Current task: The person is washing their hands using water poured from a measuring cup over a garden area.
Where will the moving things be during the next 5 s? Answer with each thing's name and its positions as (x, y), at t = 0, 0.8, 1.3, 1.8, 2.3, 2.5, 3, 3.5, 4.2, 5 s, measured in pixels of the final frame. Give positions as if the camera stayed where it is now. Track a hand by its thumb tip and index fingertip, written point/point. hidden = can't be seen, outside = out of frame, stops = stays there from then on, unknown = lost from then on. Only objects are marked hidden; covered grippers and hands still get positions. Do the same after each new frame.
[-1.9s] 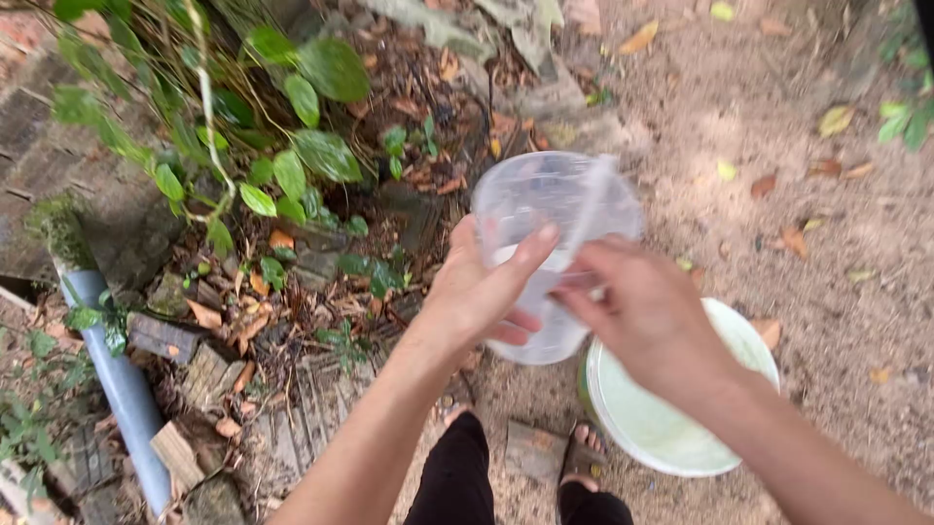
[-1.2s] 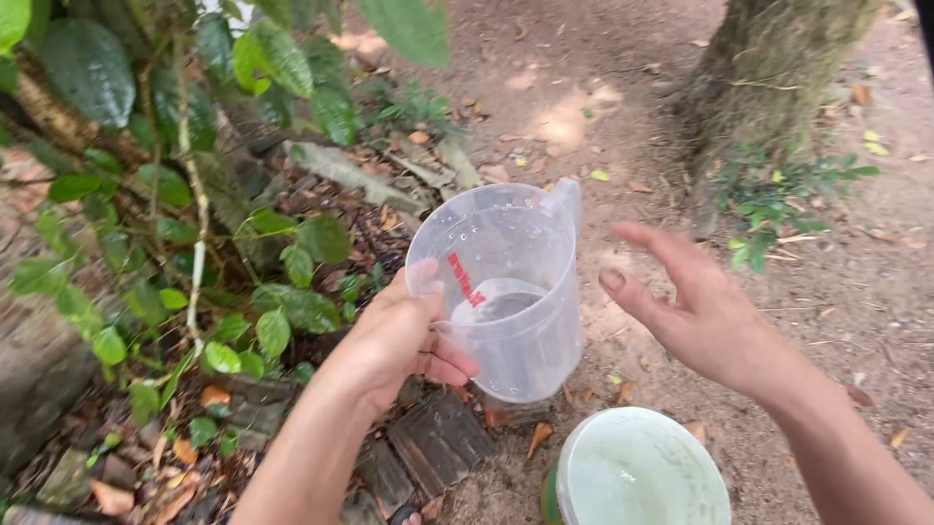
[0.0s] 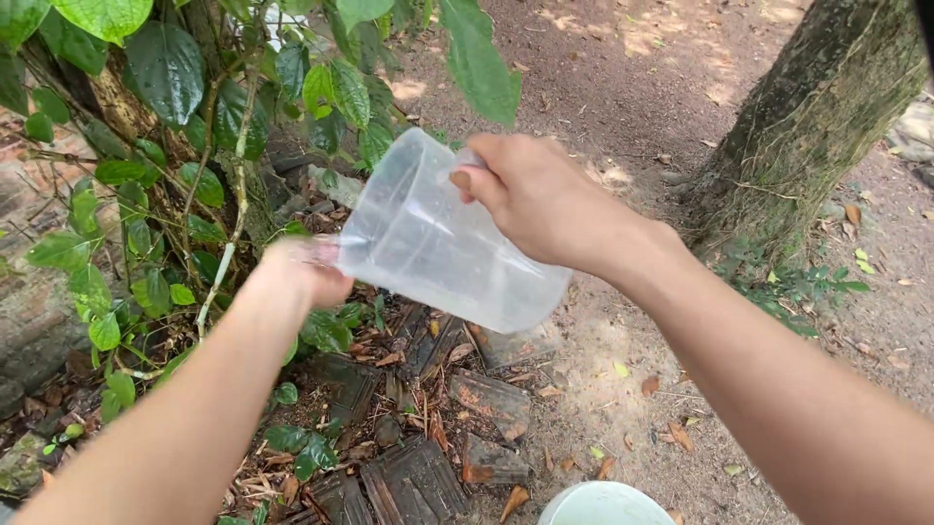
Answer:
clear plastic measuring jug: (455, 241) (479, 246) (409, 206) (396, 221) (484, 223) (463, 223) (429, 181) (428, 207) (193, 268) (80, 232)
left hand: (307, 258)/(341, 239) (285, 221)/(300, 234) (253, 159)/(249, 159) (293, 246)/(307, 244) (211, 81)/(207, 72) (269, 237)/(283, 230) (136, 63)/(152, 38) (380, 143)/(386, 176) (56, 159)/(129, 244) (10, 93)/outside
right hand: (461, 173)/(470, 204) (498, 181)/(504, 207) (454, 125)/(450, 157) (409, 158)/(414, 183) (479, 161)/(478, 185) (453, 169)/(467, 190) (486, 113)/(473, 127) (382, 137)/(357, 162) (341, 166)/(331, 200) (293, 187)/(300, 188)

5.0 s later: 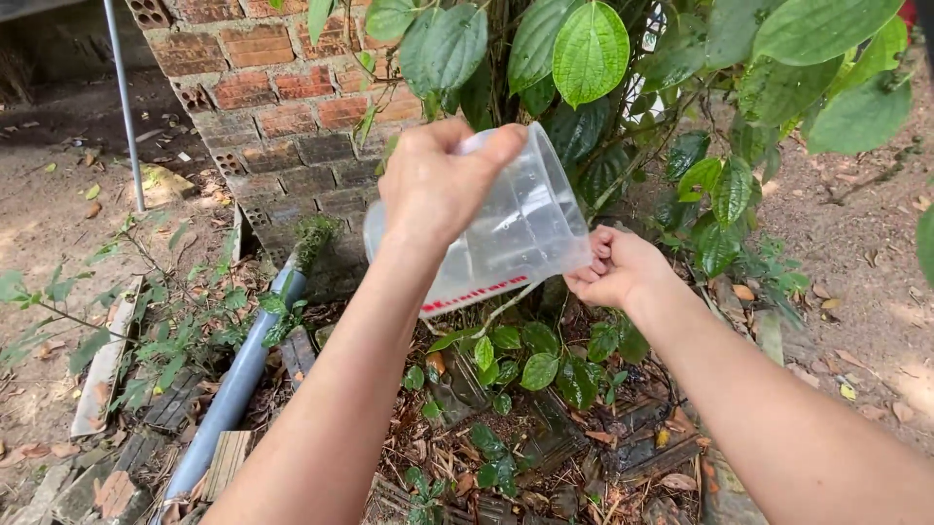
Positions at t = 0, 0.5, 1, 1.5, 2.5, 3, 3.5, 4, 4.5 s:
clear plastic measuring jug: (485, 226) (527, 235) (493, 209) (502, 206) (518, 218) (510, 242) (511, 216) (557, 287) (673, 309)
left hand: (520, 134)/(465, 126) (517, 134)/(464, 142) (592, 145)/(546, 169) (439, 106)/(436, 129) (495, 126)/(478, 159) (606, 174)/(563, 188) (442, 139)/(444, 171) (606, 215)/(597, 237) (484, 259)/(491, 276)
right hand: (596, 231)/(608, 239) (606, 217)/(600, 219) (615, 264)/(615, 264) (624, 174)/(608, 159) (630, 183)/(617, 173) (603, 243)/(589, 237) (593, 243)/(611, 202) (570, 243)/(577, 252) (712, 278)/(724, 293)

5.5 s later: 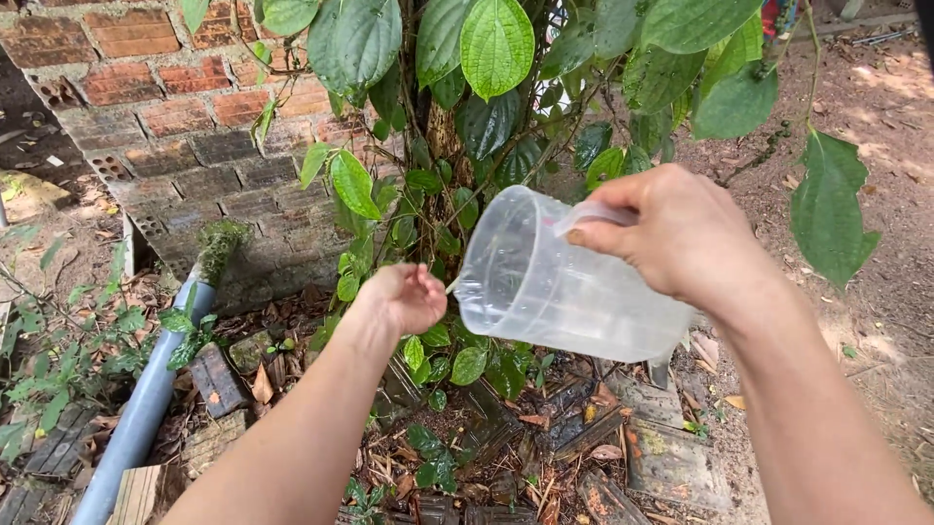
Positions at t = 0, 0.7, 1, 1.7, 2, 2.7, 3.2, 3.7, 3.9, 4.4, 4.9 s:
clear plastic measuring jug: (569, 280) (613, 277) (533, 279) (570, 273) (545, 267) (550, 276) (483, 287) (447, 260) (437, 259) (437, 249) (425, 253)
left hand: (414, 267)/(416, 268) (395, 263)/(405, 258) (412, 266)/(421, 268) (428, 270)/(431, 270) (438, 250)/(426, 250) (529, 219)/(521, 246) (491, 184)/(482, 226) (520, 175)/(498, 200) (478, 155)/(468, 181) (519, 169)/(486, 184) (508, 180)/(494, 202)
right hand: (572, 238)/(568, 240) (618, 242)/(616, 234) (559, 240)/(552, 231) (581, 243)/(573, 230) (579, 226)/(571, 224) (578, 212)/(579, 234) (546, 197)/(526, 221) (547, 263)/(527, 263) (539, 226)/(539, 233) (535, 276)/(522, 267) (527, 263)/(517, 261)

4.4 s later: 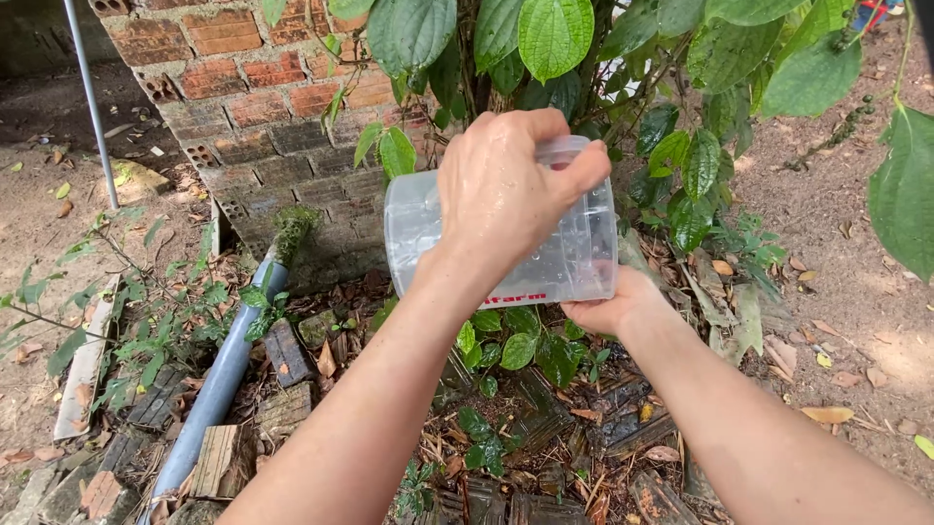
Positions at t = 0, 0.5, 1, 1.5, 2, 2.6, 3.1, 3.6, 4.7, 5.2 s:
clear plastic measuring jug: (501, 230) (488, 234) (512, 245) (501, 234) (484, 235) (505, 239) (484, 226) (616, 321) (639, 298) (635, 282)
left hand: (592, 150)/(555, 166) (579, 162)/(563, 185) (505, 128)/(499, 159) (607, 186)/(573, 205) (511, 142)/(493, 172) (548, 144)/(532, 171) (468, 140)/(475, 172) (580, 225)/(583, 249) (463, 264)/(470, 264) (466, 230)/(461, 229)
right hand: (594, 268)/(581, 258) (588, 254)/(577, 251) (585, 215)/(554, 204) (601, 261)/(578, 261) (590, 233)/(589, 231) (609, 237)/(609, 236) (597, 212)/(588, 208) (617, 294)/(607, 300) (660, 271)/(637, 294) (692, 261)/(656, 264)

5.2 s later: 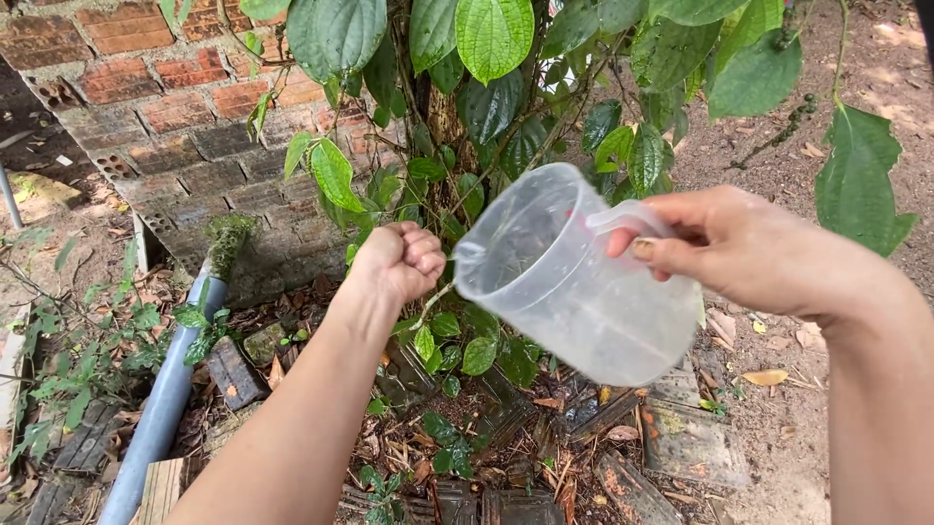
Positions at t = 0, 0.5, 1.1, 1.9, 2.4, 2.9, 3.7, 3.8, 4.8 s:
clear plastic measuring jug: (581, 280) (538, 296) (639, 261) (624, 273) (582, 265) (519, 262) (449, 269) (434, 249) (421, 229)
left hand: (412, 234)/(406, 234) (439, 273)/(451, 276) (441, 304)/(440, 260) (426, 249)/(439, 246) (441, 225)/(444, 220) (546, 209)/(553, 246) (539, 224)/(523, 234) (510, 203)/(499, 227) (494, 192)/(484, 208)
right hand: (633, 256)/(600, 260) (565, 273)/(546, 298) (617, 251)/(614, 266) (595, 258)/(589, 262) (627, 207)/(599, 212) (523, 250)/(507, 242) (548, 258)/(537, 254) (536, 253)/(530, 251) (532, 234)/(524, 234)

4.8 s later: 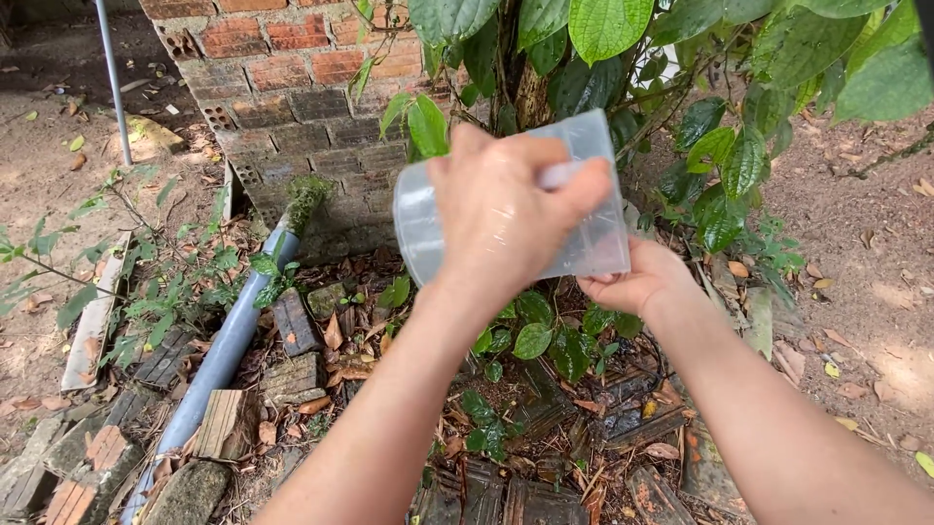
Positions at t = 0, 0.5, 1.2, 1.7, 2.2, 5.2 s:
clear plastic measuring jug: (514, 207) (510, 195) (549, 168) (499, 202) (519, 202) outside
left hand: (599, 177)/(581, 194) (598, 155)/(571, 190) (662, 208)/(623, 209) (596, 168)/(568, 193) (628, 183)/(589, 204) (590, 511)/(602, 517)
right hand: (608, 232)/(600, 231) (603, 223)/(591, 219) (617, 222)/(614, 219) (605, 194)/(583, 198) (607, 215)/(586, 205) outside

